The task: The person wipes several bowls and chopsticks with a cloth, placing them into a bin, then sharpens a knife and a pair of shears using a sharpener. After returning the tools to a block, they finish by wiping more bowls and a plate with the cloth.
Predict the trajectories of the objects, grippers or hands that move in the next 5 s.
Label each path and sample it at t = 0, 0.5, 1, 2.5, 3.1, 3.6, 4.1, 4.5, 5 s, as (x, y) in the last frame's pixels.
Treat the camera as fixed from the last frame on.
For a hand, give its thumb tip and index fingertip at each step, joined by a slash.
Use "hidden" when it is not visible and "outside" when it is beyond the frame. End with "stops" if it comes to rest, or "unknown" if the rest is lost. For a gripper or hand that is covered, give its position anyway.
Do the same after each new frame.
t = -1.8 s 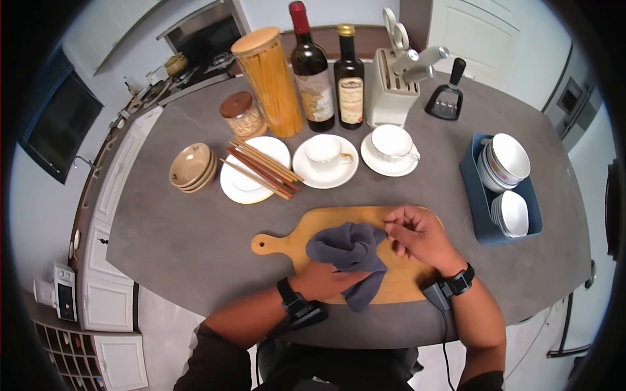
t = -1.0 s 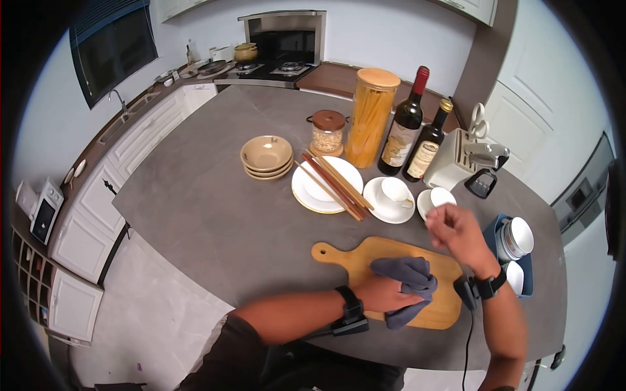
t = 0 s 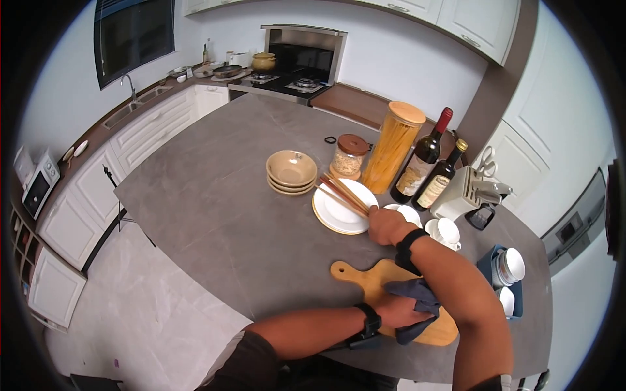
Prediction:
dark gray cloth: (419, 301) (420, 301) (419, 302) (407, 281) (397, 275) (389, 276) (397, 270) (410, 293) (407, 290)
bunch of wooden chopsticks: (354, 200) (360, 202) (362, 199) (400, 273) (418, 286) (419, 288) (412, 291) (391, 277) (388, 258)
left hand: (430, 316)/(438, 290) (429, 318)/(437, 299) (428, 317)/(433, 299) (402, 269)/(408, 268) (398, 267)/(401, 261) (387, 272)/(397, 261) (386, 248)/(399, 252) (414, 294)/(418, 290) (412, 276)/(411, 279)
right hand: (374, 228)/(377, 218) (383, 224)/(385, 216) (379, 223)/(387, 218) (435, 306)/(428, 317) (449, 301)/(444, 303) (448, 300)/(452, 296) (438, 305)/(435, 309) (430, 308)/(424, 314) (428, 306)/(427, 300)

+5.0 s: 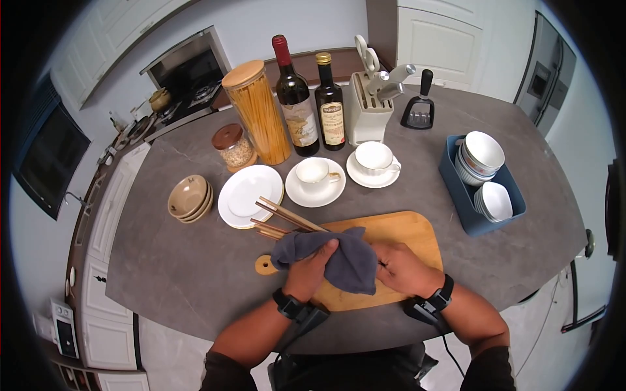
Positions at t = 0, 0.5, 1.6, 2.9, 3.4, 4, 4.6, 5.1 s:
dark gray cloth: (335, 257) (333, 257) (354, 262) (353, 272) (355, 271) (349, 270) (353, 273) (356, 274)
bunch of wooden chopsticks: (305, 229) (306, 232) (307, 261) (421, 223) (418, 220) (416, 222) (421, 222) (420, 215)
left hand: (328, 241)/(338, 240) (339, 247)/(348, 241) (372, 270)/(381, 257) (374, 287)/(382, 270) (374, 282)/(379, 268) (369, 280)/(373, 253) (380, 282)/(379, 251) (379, 291)/(376, 271)
right hand: (367, 265)/(364, 258) (361, 277)/(357, 271) (380, 227)/(362, 237) (420, 207)/(399, 218) (403, 223)/(385, 229) (392, 232)/(373, 235) (382, 244)/(372, 259) (411, 210)/(398, 234)

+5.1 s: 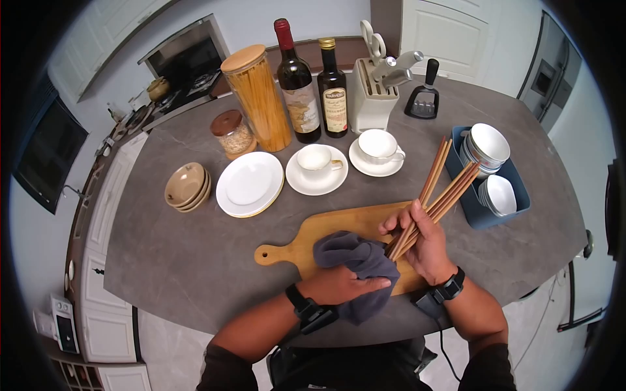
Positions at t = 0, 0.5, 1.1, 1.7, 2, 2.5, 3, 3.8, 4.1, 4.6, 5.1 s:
dark gray cloth: (359, 266) (359, 267) (358, 270) (358, 268) (362, 265) (358, 268) (355, 266) (330, 252) (338, 253) (343, 257) (343, 254)
bunch of wooden chopsticks: (428, 206) (425, 204) (485, 149) (488, 180) (487, 175) (490, 194) stops
left hand: (382, 283)/(380, 263) (383, 285)/(383, 267) (381, 278)/(382, 262) (381, 279)/(381, 262) (378, 279)/(377, 266) (379, 276)/(379, 261) (378, 275)/(379, 261) (359, 251)/(365, 241) (364, 251)/(369, 248) (366, 255)/(369, 245) (362, 251)/(364, 239)
right hand: (418, 200)/(404, 225) (398, 219)/(384, 233) (479, 179)/(489, 192) (500, 203)/(508, 208) (498, 198)/(507, 206) (487, 201)/(497, 200) (444, 192)/(452, 181) (349, 253)/(333, 225) (353, 239)/(338, 221) (359, 235)/(361, 235) (360, 238)/(375, 247)

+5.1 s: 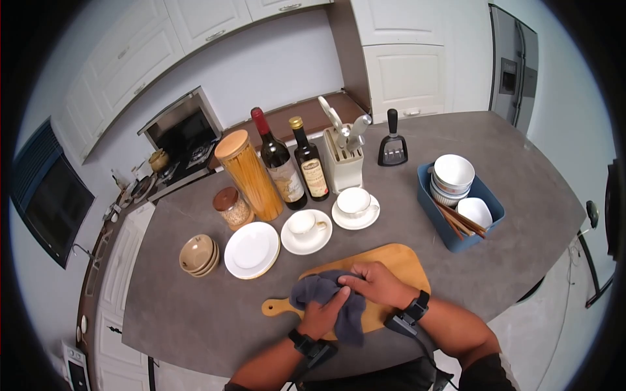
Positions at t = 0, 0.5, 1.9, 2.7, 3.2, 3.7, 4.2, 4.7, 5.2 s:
dark gray cloth: (331, 296) (329, 296) (332, 295) (330, 284) (329, 292) (318, 290) (334, 275) (331, 280) (343, 277)
left hand: (346, 292)/(347, 283) (347, 291)/(349, 284) (347, 287)/(348, 282) (305, 276)/(319, 261) (312, 281)/(322, 267) (270, 272)/(305, 258) (298, 277)/(308, 259) (304, 275)/(305, 261) (282, 273)/(285, 265)
right hand: (341, 281)/(357, 287) (342, 286)/(357, 289) (342, 281)/(360, 288) (350, 262)/(356, 269) (347, 274)/(351, 281) (348, 288)/(336, 269) (378, 239)/(371, 242) (355, 258)/(351, 236) (390, 239)/(382, 230)

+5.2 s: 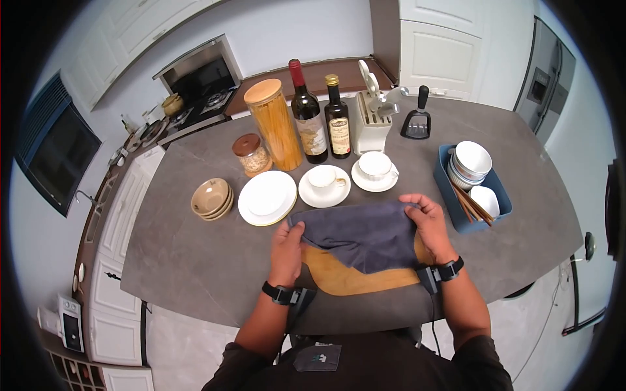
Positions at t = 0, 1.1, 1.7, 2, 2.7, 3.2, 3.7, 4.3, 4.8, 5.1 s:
dark gray cloth: (360, 235) (361, 215) (369, 247) (370, 248) (370, 244) (366, 248) (365, 258) (362, 266) stops
left hand: (301, 223)/(305, 216) (291, 219)/(289, 208) (314, 281)/(316, 270) (321, 268)/(311, 259) (314, 240)/(307, 236) (326, 249)/(320, 237) (322, 257)/(313, 242) (322, 259)/(311, 249) (325, 265)/(329, 251) (321, 259)/(328, 246)
right hand: (409, 207)/(403, 197) (424, 203)/(424, 190) (432, 258)/(426, 252) (431, 254)/(427, 246) (415, 217)/(419, 212) (402, 234)/(407, 223) (402, 247)/(404, 236) (403, 242)/(413, 241) (406, 242)/(416, 239) (408, 238)/(414, 237)

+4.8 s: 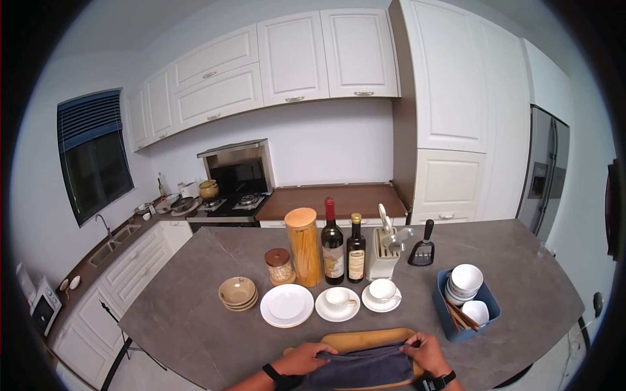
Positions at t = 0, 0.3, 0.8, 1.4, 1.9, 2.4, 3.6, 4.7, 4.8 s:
dark gray cloth: (360, 367) (360, 365) (364, 364) (360, 366) (360, 366) (359, 365) (360, 367) (362, 354) (362, 353)
left hand: (330, 363)/(335, 353) (329, 358)/(335, 349) (330, 359)/(330, 353) (316, 358)/(321, 351) (313, 361)/(316, 355) (316, 362)/(314, 358) (315, 359)/(316, 354) (311, 338)/(316, 331) (315, 339)/(319, 330)
right hand: (401, 350)/(409, 347) (402, 347)/(408, 346) (403, 345)/(409, 344) (403, 345)/(409, 346) (403, 347)/(408, 347) (403, 345)/(409, 346) (402, 346)/(408, 346) (413, 336)/(418, 335) (410, 334)/(413, 334)

